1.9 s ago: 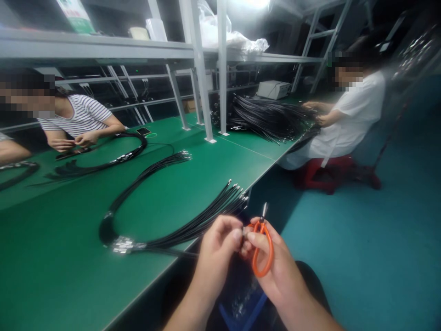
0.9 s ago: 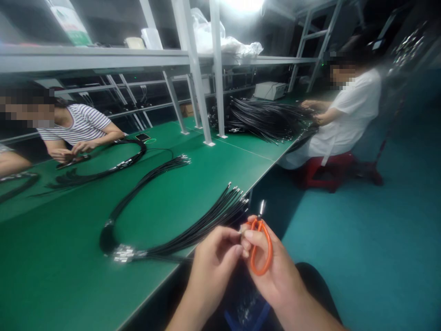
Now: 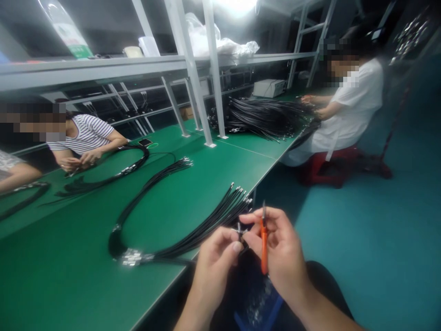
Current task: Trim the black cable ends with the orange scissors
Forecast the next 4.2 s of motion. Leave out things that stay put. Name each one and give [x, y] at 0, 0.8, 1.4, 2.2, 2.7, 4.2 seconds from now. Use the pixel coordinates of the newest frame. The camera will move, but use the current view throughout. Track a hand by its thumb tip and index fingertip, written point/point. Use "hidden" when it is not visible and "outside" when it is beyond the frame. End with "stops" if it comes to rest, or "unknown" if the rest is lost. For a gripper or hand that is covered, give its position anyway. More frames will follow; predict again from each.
orange scissors: [264, 243] [268, 281] [266, 275] [271, 279] [271, 281] [283, 266]
left hand: [303, 243]/[302, 249] [297, 236]/[298, 235] [304, 240]/[305, 243] [305, 242]/[304, 245] [302, 239]/[305, 240] [309, 242]/[303, 246]
right hand: [308, 232]/[318, 220] [305, 277]/[307, 263] [300, 258]/[303, 260] [303, 270]/[310, 264] [311, 275]/[314, 269] [326, 269]/[315, 261]

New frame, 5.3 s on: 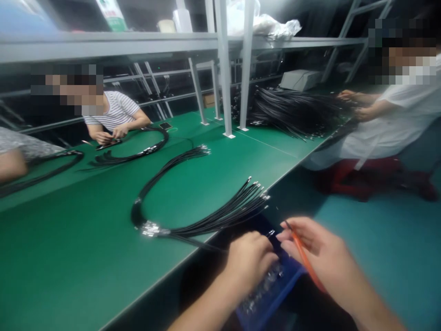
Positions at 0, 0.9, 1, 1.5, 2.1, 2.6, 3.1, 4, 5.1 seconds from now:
orange scissors: [303, 256] [322, 260] [325, 261] [297, 228] [295, 226] [288, 224] [287, 225] [283, 234] [279, 219]
black cable with metal tip: hidden hidden [194, 276] [228, 231] [228, 230] [225, 230] [225, 229] [216, 234] [213, 230]

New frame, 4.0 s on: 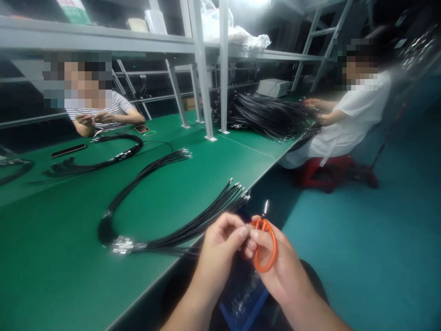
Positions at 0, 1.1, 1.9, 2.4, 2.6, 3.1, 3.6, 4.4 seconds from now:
orange scissors: [265, 242] [260, 227] [257, 240] [265, 272] [263, 267] [263, 263] [265, 269] [290, 249]
black cable with metal tip: [188, 253] [183, 249] [182, 249] [171, 250] [175, 248] [182, 246] [180, 248] hidden
left hand: [308, 229]/[306, 234] [305, 236]/[304, 243] [306, 236]/[302, 243] [293, 225]/[292, 225] [297, 229]/[297, 229] [303, 231]/[301, 232] [298, 231]/[300, 232] [314, 247]/[316, 248]
right hand: [314, 229]/[316, 221] [307, 218]/[316, 208] [305, 229]/[312, 220] [302, 268]/[303, 253] [300, 255]/[301, 252] [298, 251]/[299, 251] [301, 261]/[304, 257] [327, 239]/[331, 229]

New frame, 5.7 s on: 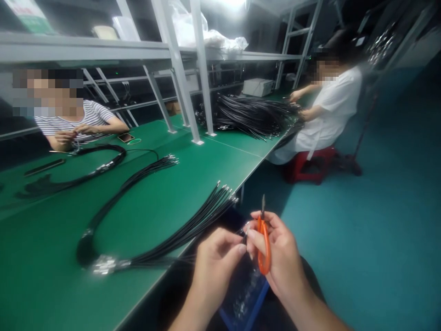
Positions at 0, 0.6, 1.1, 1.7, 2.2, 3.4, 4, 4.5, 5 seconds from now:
orange scissors: [264, 241] [262, 246] [250, 251] [251, 253] [249, 249] [241, 254] [252, 285] [247, 278] [247, 276]
black cable with metal tip: [183, 260] [178, 262] [175, 266] [165, 272] [158, 275] [155, 274] [146, 273] [153, 270] [156, 266]
left hand: [308, 246]/[308, 251] [302, 250]/[307, 254] [299, 240]/[296, 243] [295, 235]/[294, 241] [282, 238]/[290, 236] [290, 246]/[290, 255] [278, 239]/[279, 241] [286, 243]/[285, 245] [287, 243]/[287, 245]
right hand: [310, 228]/[318, 217] [308, 230]/[314, 221] [298, 237]/[308, 227] [301, 237]/[306, 226] [300, 232]/[305, 222] [292, 236]/[296, 223] [291, 281]/[293, 257] [282, 265]/[286, 264] [285, 261]/[289, 263]

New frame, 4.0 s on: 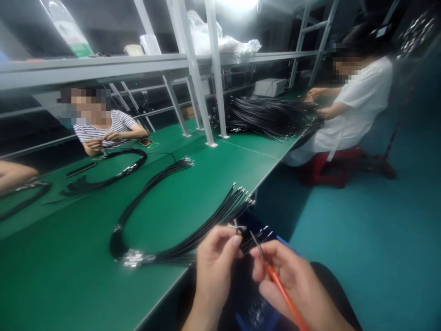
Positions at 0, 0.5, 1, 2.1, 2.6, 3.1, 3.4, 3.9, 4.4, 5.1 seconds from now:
orange scissors: [277, 280] [273, 273] [272, 271] [275, 277] [296, 256] [291, 245] [287, 251] [287, 248] [290, 277] [284, 266]
black cable with metal tip: [187, 260] [193, 257] [195, 255] [197, 257] [205, 257] [211, 258] [210, 259] [206, 260] [190, 261] [184, 263]
left hand: [301, 238]/[301, 240] [308, 242]/[308, 245] [310, 242]/[309, 245] [308, 242]/[309, 244] [317, 241]/[320, 244] [319, 243]/[320, 251] [319, 242]/[318, 251] [317, 239]/[314, 248] [309, 237]/[305, 240] [311, 242]/[306, 246]
right hand: [316, 280]/[316, 257] [307, 264]/[310, 264] [309, 259]/[312, 263] [312, 270]/[314, 270] [335, 240]/[340, 232] [332, 228]/[339, 219] [331, 235]/[341, 226] [329, 235]/[338, 223] [330, 274]/[326, 250] [321, 262]/[317, 259]

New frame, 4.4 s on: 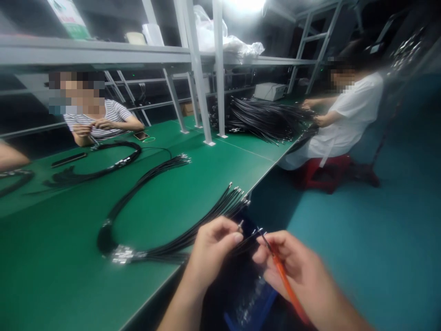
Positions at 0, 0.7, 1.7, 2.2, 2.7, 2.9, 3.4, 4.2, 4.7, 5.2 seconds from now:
orange scissors: [283, 276] [278, 265] [257, 251] [278, 241] [283, 240] [284, 247] [266, 253] [266, 250] [263, 245] [264, 238]
black cable with metal tip: hidden hidden [166, 255] [199, 248] [211, 243] [198, 253] [198, 255] [194, 257] [187, 256] [190, 256]
left hand: [304, 236]/[300, 239] [306, 241]/[301, 245] [275, 233]/[279, 238] [316, 229]/[318, 227] [324, 243]/[322, 251] [322, 248]/[324, 256] [317, 239]/[312, 244] [312, 236]/[310, 241] [299, 236]/[309, 235] [307, 246]/[309, 254]
right hand: [323, 273]/[320, 250] [316, 261]/[311, 258] [309, 239]/[312, 234] [328, 227]/[331, 220] [328, 230]/[334, 220] [328, 233]/[334, 223] [315, 238]/[322, 229] [317, 237]/[320, 227] [315, 232]/[319, 223] [309, 227]/[320, 214]

